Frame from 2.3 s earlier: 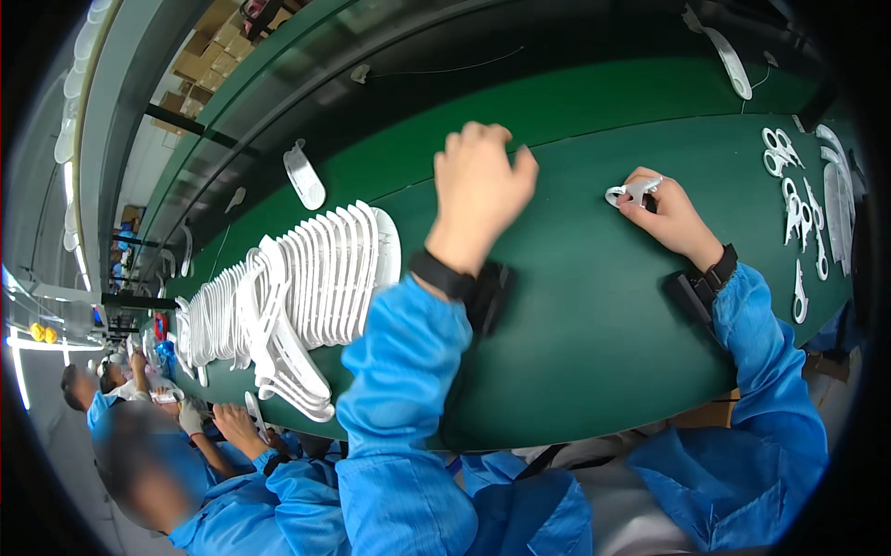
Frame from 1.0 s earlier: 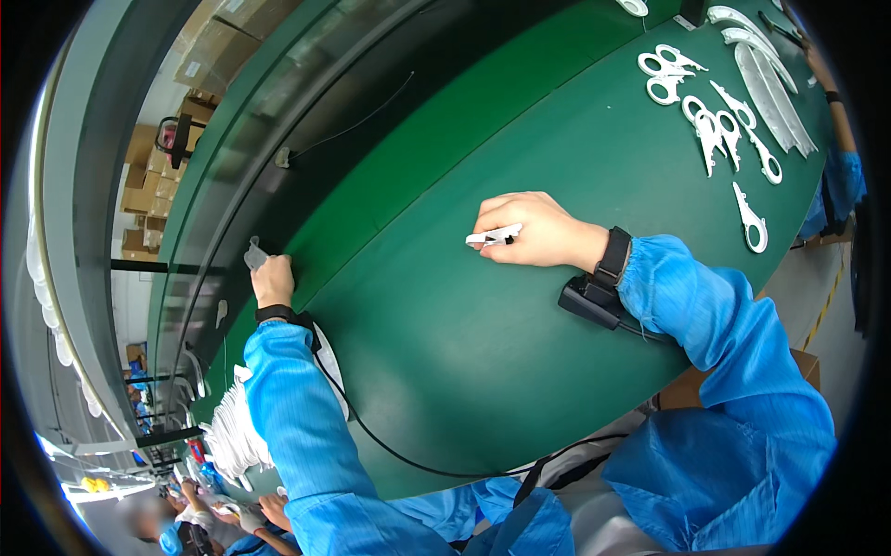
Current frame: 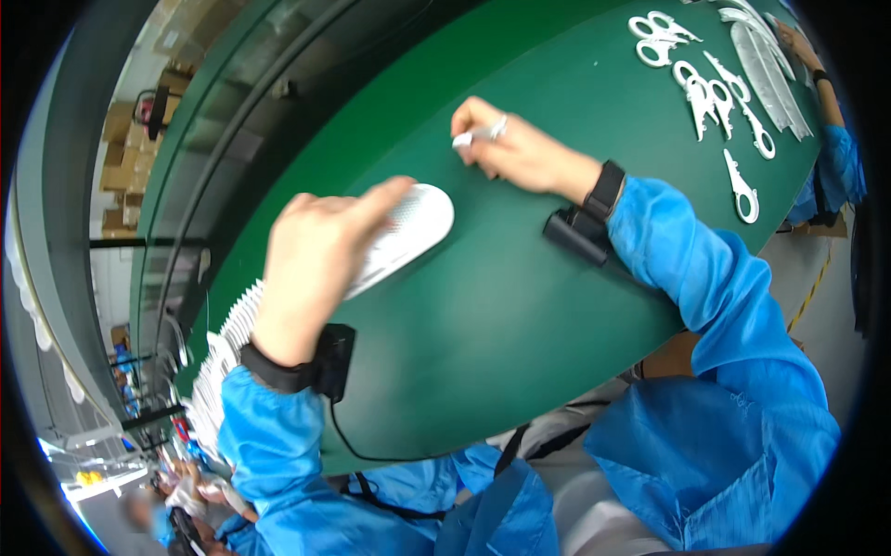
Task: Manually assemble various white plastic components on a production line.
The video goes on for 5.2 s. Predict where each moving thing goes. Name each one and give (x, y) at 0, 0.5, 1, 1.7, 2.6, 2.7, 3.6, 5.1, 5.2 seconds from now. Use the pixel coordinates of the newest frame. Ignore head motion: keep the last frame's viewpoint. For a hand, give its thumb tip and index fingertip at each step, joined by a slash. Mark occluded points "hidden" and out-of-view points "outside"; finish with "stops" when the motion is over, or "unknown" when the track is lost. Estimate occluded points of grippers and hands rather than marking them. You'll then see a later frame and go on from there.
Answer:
white curved cover with grille: (394, 239) (375, 294) (377, 285) (388, 277) (358, 205) (372, 140) (467, 53) stops
white ring-shaped plastic bracket: (477, 133) (433, 208) (428, 263) (421, 260) hidden hidden hidden hidden hidden
white ring-shaped plastic bracket: (696, 99) (696, 99) (696, 99) (696, 99) (696, 99) (696, 99) hidden (510, 157) (513, 155)
left hand: (382, 226)/(400, 188) (362, 269)/(358, 246) (423, 288)/(408, 294) (416, 277)/(386, 268) (356, 276)/(338, 271) (406, 278)/(395, 272) (435, 274)/(434, 277) (419, 339)/(406, 333) (397, 346)/(382, 340)
right hand: (459, 148)/(459, 141) (448, 203)/(459, 206) (443, 258)/(444, 244) (442, 270)/(422, 237) (415, 181)/(424, 175) (417, 138)/(419, 127) (680, 128)/(691, 95) (508, 112)/(493, 132) (509, 113)/(498, 131)

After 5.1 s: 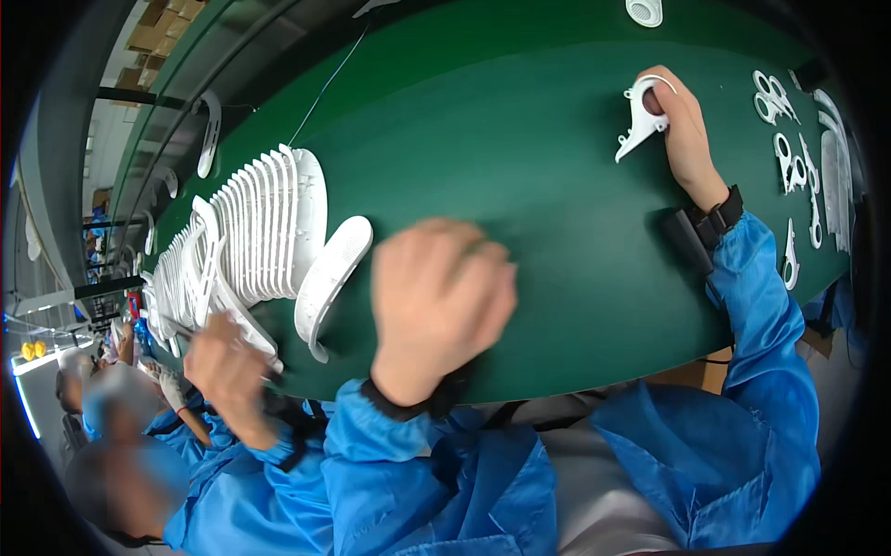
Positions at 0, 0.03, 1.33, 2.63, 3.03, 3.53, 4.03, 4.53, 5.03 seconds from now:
white curved cover with grille: (329, 281) (329, 281) (485, 191) (564, 175) outside stops
white ring-shaped plastic bracket: (642, 121) (643, 121) (504, 200) hidden hidden hidden hidden hidden hidden
white ring-shaped plastic bracket: (789, 257) (789, 257) (789, 257) (789, 257) (789, 257) (769, 231) (742, 203) (709, 174) (651, 151)
left hand: (489, 262)/(483, 249) (459, 261)/(450, 248) (482, 220)/(473, 209) (505, 194)/(490, 151) (531, 204)/(528, 181) (536, 217)/(536, 192) (561, 214)/(558, 193) (555, 216)/(552, 196) (547, 217)/(545, 200)
right hand: (656, 82)/(629, 91) (654, 83)/(631, 93) (523, 205)/(541, 199) (531, 160)/(539, 147) (573, 43)/(575, 21) (749, 162)/(746, 134) (795, 215)/(794, 218) (700, 113)/(704, 97) (642, 158)/(629, 127)

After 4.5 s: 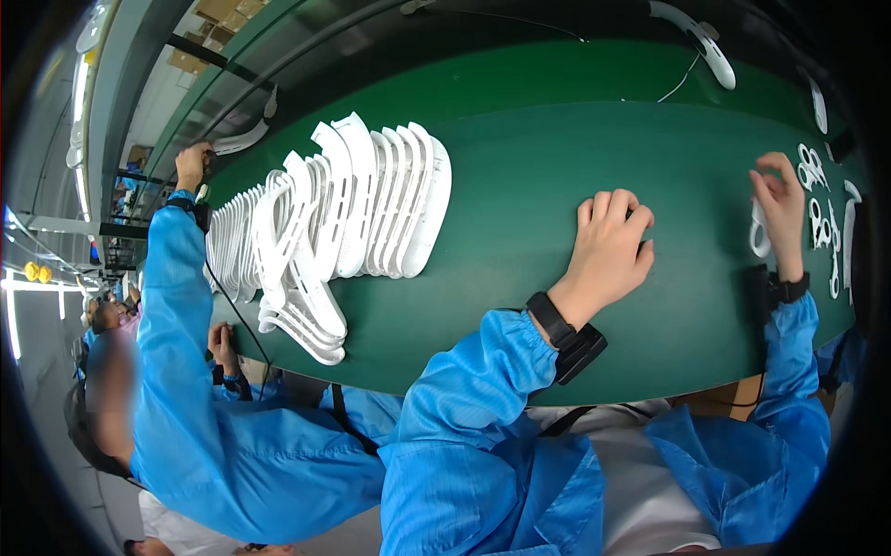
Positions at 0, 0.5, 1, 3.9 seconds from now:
white ring-shaped plastic bracket: (759, 227) (723, 200) (730, 190) (700, 193)
right hand: (756, 176)/(760, 163) (712, 207)/(708, 180) (719, 196)/(712, 184) (712, 199)/(711, 196)

